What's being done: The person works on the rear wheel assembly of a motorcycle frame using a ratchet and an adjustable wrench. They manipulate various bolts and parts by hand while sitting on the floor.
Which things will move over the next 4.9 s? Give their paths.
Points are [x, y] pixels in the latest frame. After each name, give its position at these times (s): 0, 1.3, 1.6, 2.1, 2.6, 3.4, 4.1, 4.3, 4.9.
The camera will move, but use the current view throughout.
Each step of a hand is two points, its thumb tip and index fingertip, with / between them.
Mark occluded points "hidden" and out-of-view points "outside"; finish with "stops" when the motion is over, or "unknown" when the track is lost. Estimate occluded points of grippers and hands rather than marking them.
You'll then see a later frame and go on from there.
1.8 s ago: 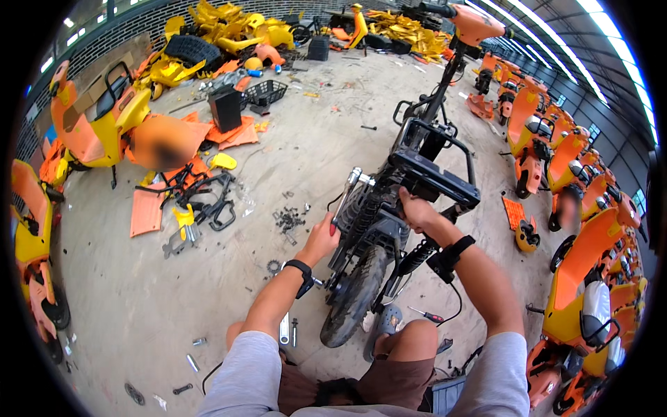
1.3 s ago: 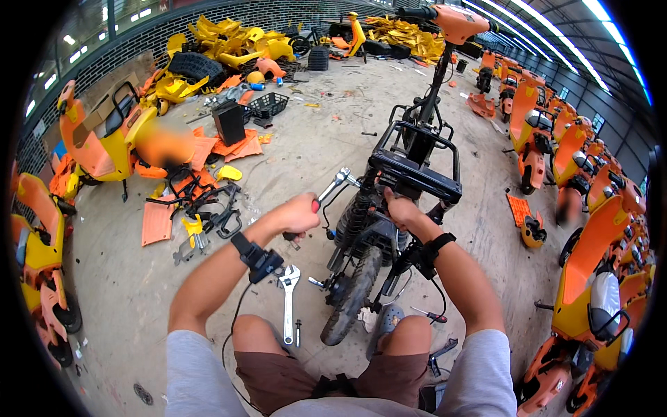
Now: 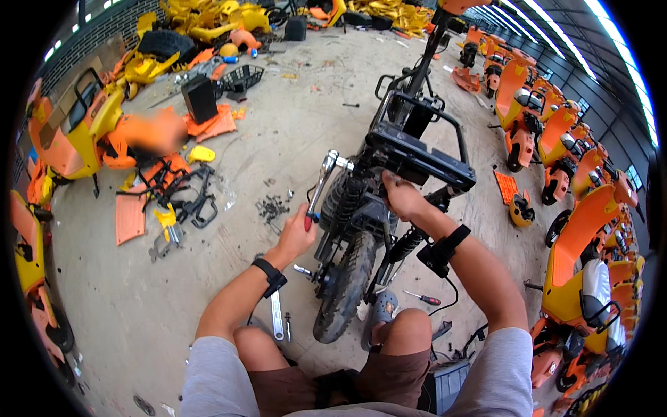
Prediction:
red-handled ratchet wrench: [317, 193] [294, 187] [307, 197] [299, 198] [304, 199] [305, 194] [309, 195] stops
left hand: [312, 222]/[309, 208] [294, 216]/[294, 205] [308, 228]/[308, 213] [300, 228]/[300, 215] [303, 227]/[302, 216] [304, 227]/[304, 211] [306, 229]/[302, 208] [310, 224]/[304, 207] [308, 227]/[305, 214]
right hand: [383, 169]/[388, 203] [381, 170]/[387, 203] [381, 169]/[385, 202] [381, 168]/[385, 203] [382, 168]/[382, 196] [379, 169]/[381, 189] [379, 169]/[381, 189] [383, 167]/[385, 182] [379, 174]/[385, 198]

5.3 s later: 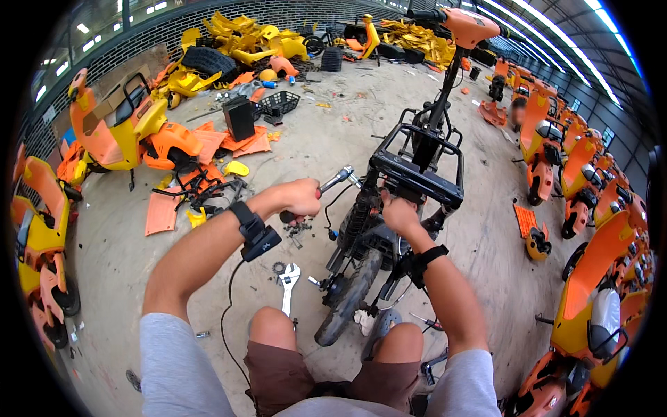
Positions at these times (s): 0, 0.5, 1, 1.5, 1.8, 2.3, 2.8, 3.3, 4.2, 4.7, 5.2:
red-handled ratchet wrench: [321, 190] [323, 197] [321, 212] [325, 212] [324, 201] [322, 209] [322, 214] [329, 210] [322, 196] [320, 190] [315, 197]
left hand: [315, 214]/[314, 205] [319, 221]/[317, 219] [312, 235]/[315, 218] [316, 237]/[317, 220] [317, 225]/[317, 214] [318, 233]/[318, 219] [315, 237]/[317, 221] [323, 236]/[325, 220] [318, 212]/[315, 212] [317, 212]/[311, 205] [310, 210]/[309, 202]

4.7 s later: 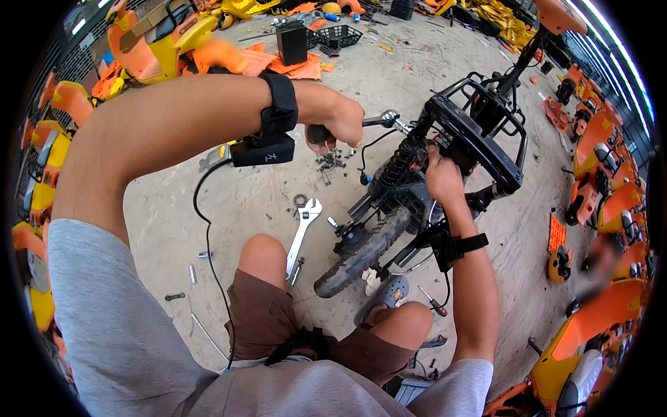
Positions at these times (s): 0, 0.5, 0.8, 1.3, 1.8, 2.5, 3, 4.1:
red-handled ratchet wrench: [360, 124] [352, 130] [347, 132] [351, 134] [349, 128] [346, 120] [350, 124] [372, 91]
black-handled adjustable wrench: hidden hidden hidden hidden [446, 280] [439, 390] [429, 375] [455, 269]
left hand: [350, 147]/[346, 139] [342, 143]/[344, 134] [340, 147]/[342, 139] [335, 154]/[346, 142] [335, 150]/[339, 137] [335, 139]/[329, 135] [337, 144]/[335, 134] [396, 60]/[387, 72]
right hand: [432, 146]/[434, 167] [432, 146]/[431, 169] [432, 149]/[431, 168] [424, 152]/[426, 164] [456, 271]/[440, 288] [471, 391]/[443, 386] [453, 375]/[421, 372] [439, 273]/[424, 256]

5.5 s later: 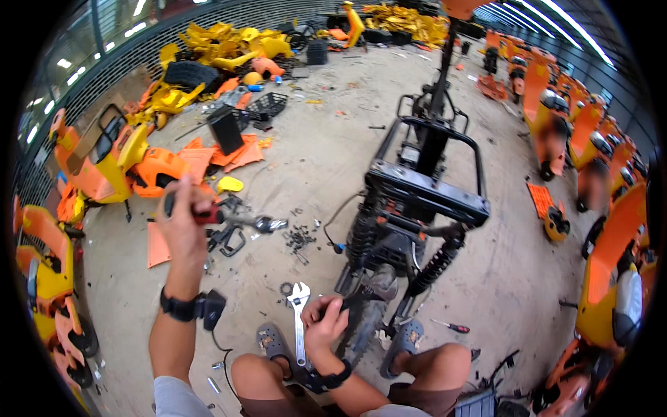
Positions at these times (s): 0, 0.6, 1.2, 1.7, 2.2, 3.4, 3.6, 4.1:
red-handled ratchet wrench: [226, 218] [305, 365] [351, 384] [343, 352] [362, 344] [465, 292] [459, 294] [483, 292]
black-handled adjustable wrench: [356, 298] [411, 348] [406, 329] [332, 364] [336, 366] [418, 251] [422, 247] [430, 246]
left hand: [190, 177]/[195, 197] [229, 336]/[240, 348] [349, 413]/[348, 401] [339, 358]/[342, 376] [342, 372]/[346, 350] [420, 263]/[410, 266] [420, 258]/[409, 268] [433, 259]/[422, 266]
right hand: [339, 296]/[325, 299] [370, 358]/[394, 330] [397, 357]/[401, 342] [344, 377]/[346, 368] [350, 344]/[336, 342] [460, 280]/[454, 283] [456, 283]/[450, 286] [475, 285]/[468, 289]

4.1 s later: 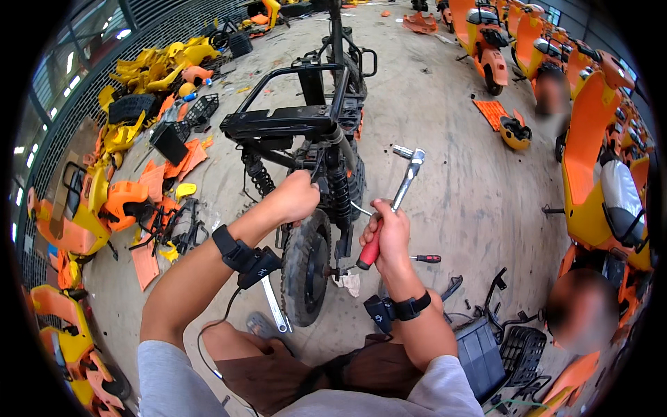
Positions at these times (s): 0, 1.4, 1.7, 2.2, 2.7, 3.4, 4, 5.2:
red-handled ratchet wrench: [394, 206] [372, 218] [376, 215] [374, 209] [373, 212] [365, 217] [374, 215] [374, 220]
left hand: [321, 185]/[315, 196] [328, 197]/[325, 206] [331, 197]/[330, 204] [329, 195]/[327, 202] [327, 198]/[327, 203] [320, 198]/[317, 192] [326, 198]/[325, 201] [318, 197]/[317, 198]
right hand: [379, 200]/[375, 208] [351, 233]/[349, 233] [356, 231]/[355, 232] [353, 213]/[357, 216] [359, 227]/[357, 220] [345, 229]/[345, 220] [359, 215]/[359, 205] [388, 186]/[367, 197]

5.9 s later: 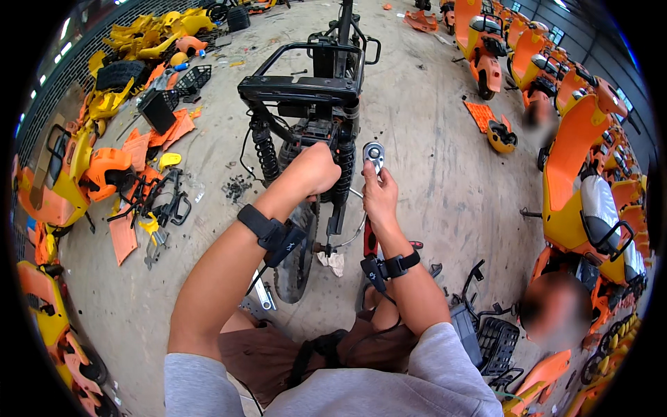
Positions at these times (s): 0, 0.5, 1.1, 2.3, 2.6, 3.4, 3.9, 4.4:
red-handled ratchet wrench: [372, 200] [377, 198] [364, 190] [372, 170] [367, 179] [391, 199] [373, 190] [372, 191]
right hand: [367, 163]/[363, 175] [361, 169]/[363, 175] [390, 141]/[371, 174] [381, 139]/[368, 160] [375, 142]/[364, 163] [403, 172]/[385, 169] [388, 155]/[367, 168] [382, 156]/[364, 174]

